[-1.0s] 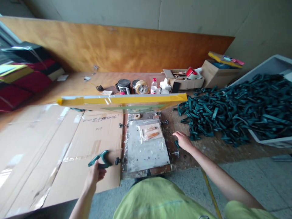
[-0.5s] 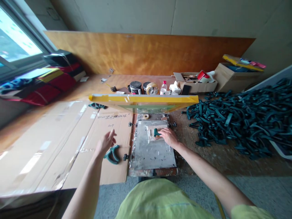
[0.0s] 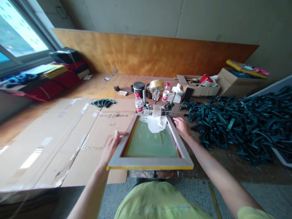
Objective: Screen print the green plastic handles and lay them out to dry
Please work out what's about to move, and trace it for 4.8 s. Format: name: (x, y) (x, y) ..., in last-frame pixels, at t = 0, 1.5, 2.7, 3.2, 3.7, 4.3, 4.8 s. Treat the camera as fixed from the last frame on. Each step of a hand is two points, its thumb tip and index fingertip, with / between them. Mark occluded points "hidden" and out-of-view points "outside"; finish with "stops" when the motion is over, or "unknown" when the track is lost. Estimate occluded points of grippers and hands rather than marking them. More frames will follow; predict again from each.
screen printing frame with yellow edge: (152, 140) (152, 143) (133, 103) (150, 103) (152, 136) (152, 145) (152, 145)
small squeegee: (157, 111) (157, 111) (157, 111) (157, 111) (157, 111) (156, 118) (160, 130)
green plastic handle: hidden hidden (201, 130) (160, 132) hidden hidden hidden
left hand: (120, 132)/(127, 133) (123, 134)/(128, 133) (109, 160)/(108, 169) (117, 107)/(122, 111) (120, 128)/(128, 128) (132, 146)/(130, 141) (132, 146)/(131, 142)
right hand: (173, 121)/(170, 119) (160, 110)/(159, 101) (204, 135)/(207, 131) (162, 135)/(161, 132) (173, 126)/(169, 124) (157, 121)/(156, 120) (161, 132)/(158, 134)

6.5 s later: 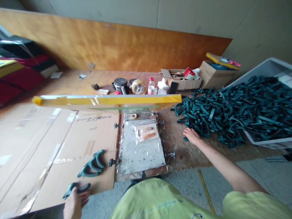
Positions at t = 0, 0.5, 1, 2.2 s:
screen printing frame with yellow edge: (112, 103) (112, 103) (139, 134) (141, 144)
small squeegee: (137, 109) (137, 109) (137, 109) (144, 134)
green plastic handle: (187, 138) (146, 131) hidden hidden
right hand: (187, 135)/(183, 135) (149, 134)/(147, 133) (158, 121)/(156, 119) (146, 134)/(144, 136)

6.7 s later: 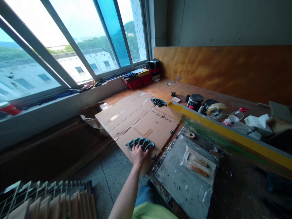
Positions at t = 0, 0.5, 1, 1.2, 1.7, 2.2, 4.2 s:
screen printing frame with yellow edge: (228, 139) (228, 139) (228, 139) (228, 139) (228, 139) (194, 153) hidden
green plastic handle: (150, 145) (156, 112) (157, 110) stops
green plastic handle: (145, 144) (153, 111) (154, 108) stops
green plastic handle: (140, 142) (150, 109) (151, 107) stops
green plastic handle: (135, 142) (147, 109) (149, 106) stops
green plastic handle: (130, 144) (143, 108) (146, 106) stops
left hand: (147, 149)/(142, 146) (153, 115)/(151, 113) (155, 120)/(152, 115) (154, 128)/(152, 124) (160, 135)/(160, 133) (167, 123)/(171, 129) unknown

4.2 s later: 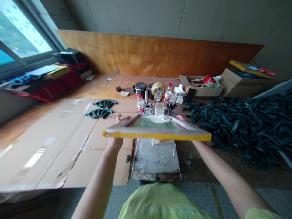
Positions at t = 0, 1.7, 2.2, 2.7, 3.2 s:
screen printing frame with yellow edge: hidden (159, 108) (154, 147) stops
small squeegee: (160, 109) hidden (159, 118) (163, 133) (159, 120)
right hand: (174, 118)/(173, 114) (163, 138)/(159, 137) (161, 120)/(158, 114) (165, 134)/(163, 137) (159, 124)/(156, 117)

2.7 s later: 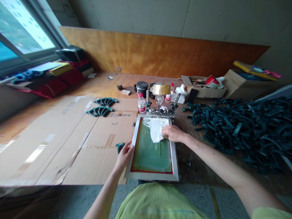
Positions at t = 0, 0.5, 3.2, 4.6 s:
screen printing frame with yellow edge: (153, 147) (153, 147) (156, 140) (153, 147)
small squeegee: (164, 133) (159, 120) (161, 111) (159, 120)
left hand: (134, 146)/(133, 142) (132, 144)/(131, 139) (122, 129)/(129, 131) (132, 146)/(130, 140)
right hand: (166, 134)/(164, 137) (160, 124)/(156, 117) (175, 129)/(171, 126) (160, 124)/(155, 116)

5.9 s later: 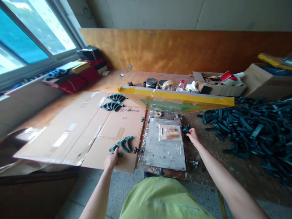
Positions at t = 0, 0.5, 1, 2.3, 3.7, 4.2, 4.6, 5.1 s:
screen printing frame with yellow edge: (173, 100) (173, 100) (162, 137) (160, 142) (145, 99) (145, 99) (160, 123) (160, 143)
small squeegee: hidden hidden (170, 108) (168, 119) hidden hidden (172, 105) (169, 118)
green plastic handle: (186, 129) (167, 132) hidden hidden hidden (124, 156) stops
right hand: (187, 133)/(190, 131) (170, 134)/(167, 132) unknown

